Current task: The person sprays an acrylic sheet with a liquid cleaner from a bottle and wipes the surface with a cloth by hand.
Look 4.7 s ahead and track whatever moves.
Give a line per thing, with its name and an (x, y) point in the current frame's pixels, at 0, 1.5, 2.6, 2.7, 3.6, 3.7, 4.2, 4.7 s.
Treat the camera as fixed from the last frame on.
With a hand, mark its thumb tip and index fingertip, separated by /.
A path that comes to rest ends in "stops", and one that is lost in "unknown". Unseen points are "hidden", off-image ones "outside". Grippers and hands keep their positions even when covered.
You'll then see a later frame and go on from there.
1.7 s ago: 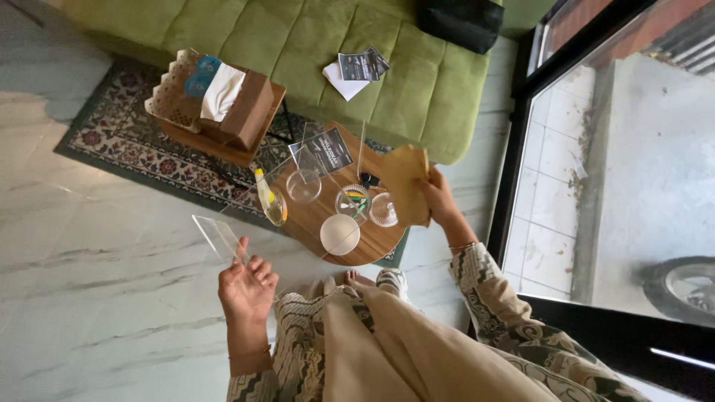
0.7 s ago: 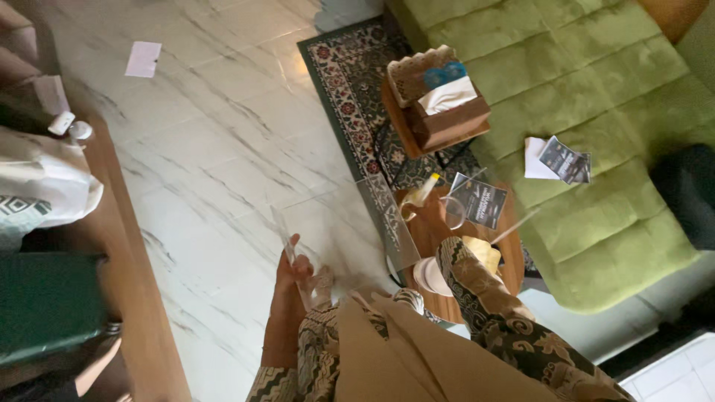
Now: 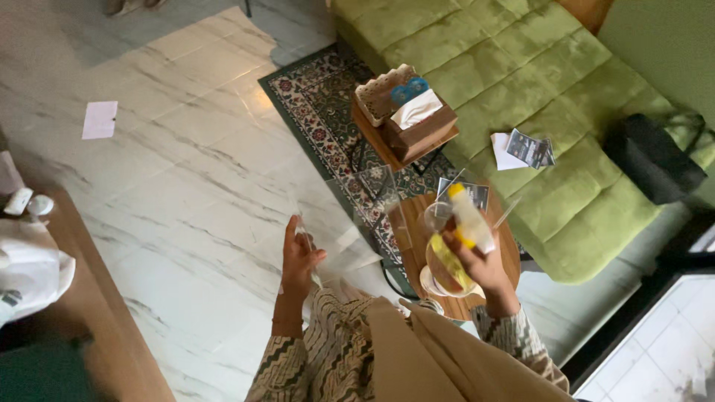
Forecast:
clear acrylic sign holder: (349, 240) (480, 260) (357, 216) (350, 218) (328, 252) (335, 246) (389, 230) (413, 262)
yellow cloth: (486, 257) (486, 257) (486, 257) (486, 257) (486, 257) (486, 257) (485, 250) (499, 271)
spray bottle with yellow nozzle: (460, 240) (518, 400) (434, 303) (430, 281) (407, 239) (405, 243) (413, 244) (413, 244)
left hand: (322, 254)/(297, 216) (434, 271)/(439, 213) (321, 242)/(306, 210) (306, 240)/(293, 215) (278, 282)/(274, 254) (293, 278)/(289, 243) (359, 256)/(356, 221) (388, 289)/(371, 246)
right hand: (451, 240)/(454, 220) (491, 394)/(493, 378) (432, 297)/(441, 276) (436, 279)/(449, 255) (390, 254)/(406, 226) (395, 259)/(408, 229) (442, 250)/(453, 239) (476, 265)/(486, 258)

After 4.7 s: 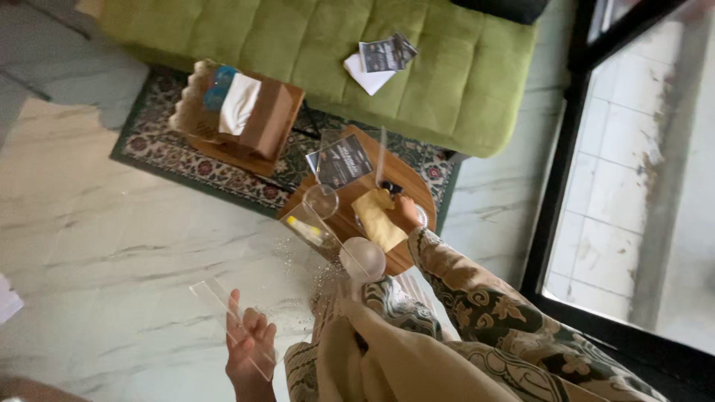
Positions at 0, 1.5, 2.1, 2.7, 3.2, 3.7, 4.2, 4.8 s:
clear acrylic sign holder: (279, 279) (185, 312) (181, 314) (153, 326) (201, 346) (192, 314) (164, 329) (181, 323)
yellow cloth: (379, 219) outside outside (186, 365) outside outside outside outside
left hand: (251, 337)/(234, 291) (180, 357)/(137, 350) (161, 363)/(127, 334) (130, 367)/(108, 343) (166, 388)/(151, 332) (148, 355)/(138, 320) (131, 373)/(111, 337) (155, 362)/(122, 333)
right hand: (381, 208)/(387, 195) (173, 360)/(120, 340) outside (266, 305)/(265, 297) (138, 386)/(103, 367) outside outside/(128, 401) (169, 401)/(142, 394)

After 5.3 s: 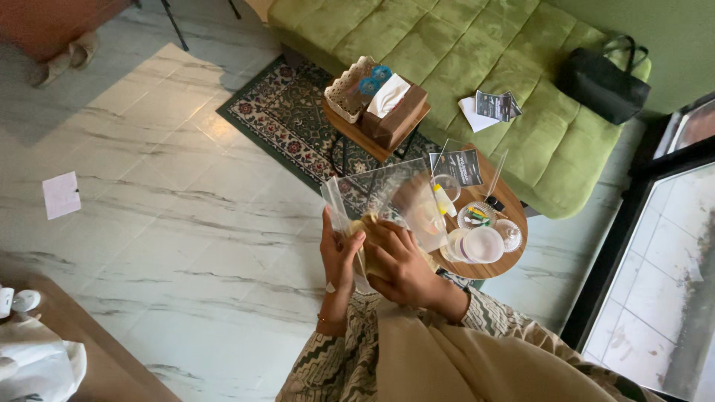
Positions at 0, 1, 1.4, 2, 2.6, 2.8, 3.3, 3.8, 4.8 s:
clear acrylic sign holder: (390, 214) (396, 221) (410, 230) (377, 225) (359, 200) (353, 196) (371, 195) (387, 202) (383, 216)
yellow cloth: (380, 243) (403, 288) (382, 172) (409, 187) (417, 202) (406, 218) (424, 200) (383, 231) (406, 192)
left hand: (360, 235)/(329, 208) (373, 238)/(338, 212) (394, 248)/(353, 214) (372, 247)/(331, 218) (367, 245)/(303, 217) (362, 242)/(297, 219) (379, 249)/(315, 215) (383, 246)/(325, 209) (371, 242)/(338, 214)
right hand: (369, 272)/(364, 240) (379, 257)/(372, 250) (382, 185)/(380, 165) (414, 172)/(415, 157) (427, 184)/(429, 165) (405, 205)/(405, 191) (433, 189)/(432, 179) (390, 249)/(386, 228) (422, 198)/(439, 161)

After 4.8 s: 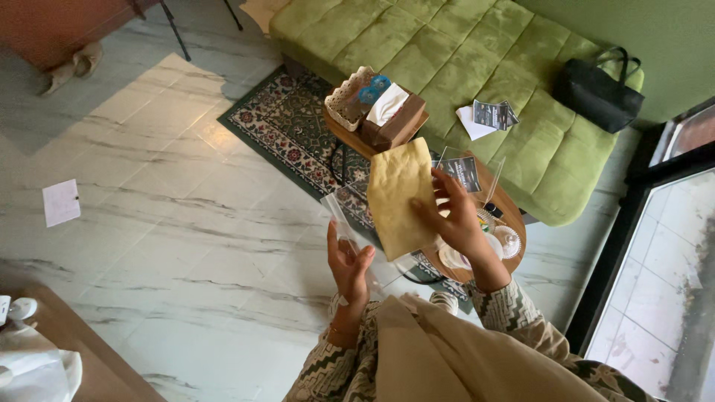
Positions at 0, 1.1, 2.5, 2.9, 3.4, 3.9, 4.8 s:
clear acrylic sign holder: (380, 223) (390, 217) (367, 222) (346, 202) (394, 243) (405, 239) (386, 223)
yellow cloth: (402, 199) (495, 178) (396, 221) (382, 281) (393, 177) (396, 165) (421, 157)
left hand: (368, 248)/(335, 222) (374, 246)/(339, 221) (385, 266)/(331, 219) (354, 248)/(282, 207) (407, 289)/(354, 220) (414, 287)/(362, 222) (393, 268)/(336, 217)
right hand: (418, 205)/(434, 168) (457, 211)/(451, 174) (387, 232)/(378, 203) (401, 270)/(402, 281) (412, 202)/(403, 201) (408, 170)/(405, 182) (445, 139)/(424, 145)

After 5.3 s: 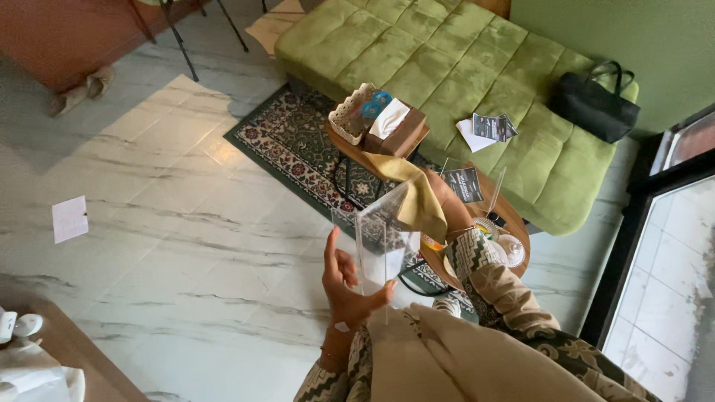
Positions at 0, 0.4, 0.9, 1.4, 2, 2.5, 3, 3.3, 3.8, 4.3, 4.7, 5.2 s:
clear acrylic sign holder: (384, 237) (345, 215) (348, 220) (335, 213) (351, 205) (372, 214) (360, 263) (363, 254) (371, 227) (362, 259) (313, 274) (338, 254)
yellow cloth: (413, 195) (399, 195) (411, 217) (449, 167) (389, 263) (432, 254) (410, 262) (354, 185) (382, 262) (382, 188) (350, 272) (311, 215)
left hand: (391, 283)/(336, 228) (350, 265)/(296, 226) (340, 268)/(283, 233) (344, 253)/(277, 232) (373, 230)/(299, 210) (325, 224)/(311, 197) (302, 208)/(311, 231) (347, 190)/(342, 206) (302, 177)/(317, 205) (312, 197)/(322, 223) (219, 231)/(248, 253) (284, 175)/(287, 182)
right hand: (401, 184)/(391, 180) (413, 177)/(397, 183) (411, 179)/(396, 189) (460, 157)/(451, 157) (404, 272)/(387, 258) (444, 241)/(434, 227) (430, 259)/(420, 249) (368, 213)/(373, 193) (371, 284)/(373, 274) (388, 224)/(397, 206) (364, 290)/(357, 280) (315, 250)/(301, 220)

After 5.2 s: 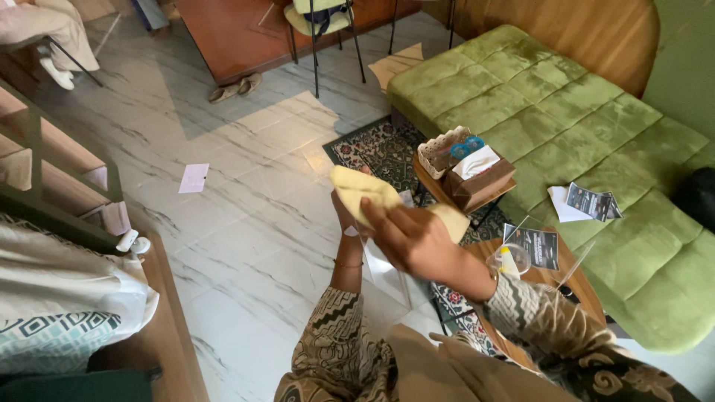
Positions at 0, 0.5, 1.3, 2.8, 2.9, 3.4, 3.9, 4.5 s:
clear acrylic sign holder: (389, 255) (384, 239) (495, 267) (582, 322) (582, 315) (557, 301) (575, 326) (538, 298)
yellow cloth: (378, 199) (444, 243) (505, 284) (564, 323) (552, 314) (536, 352) (647, 343) (587, 366)
left hand: (367, 172)/(366, 180) (351, 163)/(348, 197) (511, 294)/(495, 300) (514, 304)/(528, 279) (514, 309)/(511, 271) (502, 302)/(491, 256) (549, 304)/(556, 292) (542, 294)/(528, 265)
right hand: (372, 230)/(369, 199) (460, 267)/(454, 260) (520, 255)/(485, 253) (548, 366)/(564, 325) (550, 359)/(565, 322) (565, 398)/(545, 371) (662, 347)/(635, 330) (584, 396)/(597, 381)

